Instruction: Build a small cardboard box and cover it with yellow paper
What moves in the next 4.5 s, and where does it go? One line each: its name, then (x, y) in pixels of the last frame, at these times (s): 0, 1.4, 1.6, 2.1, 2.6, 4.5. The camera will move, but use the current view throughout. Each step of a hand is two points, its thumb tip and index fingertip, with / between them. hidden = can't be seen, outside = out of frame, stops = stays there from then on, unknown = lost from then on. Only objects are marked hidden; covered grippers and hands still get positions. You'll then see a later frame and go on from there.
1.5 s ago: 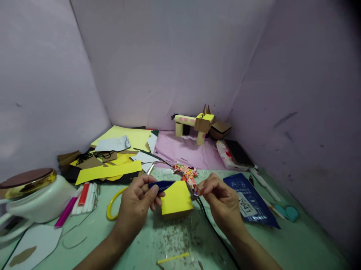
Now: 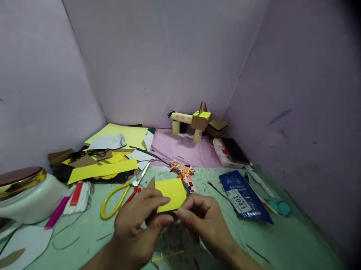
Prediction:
yellow paper-covered box: (170, 196) (169, 197) (167, 194) (167, 194) (165, 195) (186, 142)
brown cardboard triangle: (151, 184) (152, 178) (144, 164) (159, 181) (191, 165) (217, 159)
left hand: (164, 210)/(169, 204) (149, 183)/(153, 182) (142, 167)/(143, 172) (151, 187)/(156, 187) (155, 204)/(153, 166) (185, 151)/(183, 135)
right hand: (175, 209)/(182, 219) (173, 219)/(177, 174) (168, 215)/(175, 173) (185, 197)/(186, 173) (189, 168)/(186, 168) (215, 159)/(215, 163)

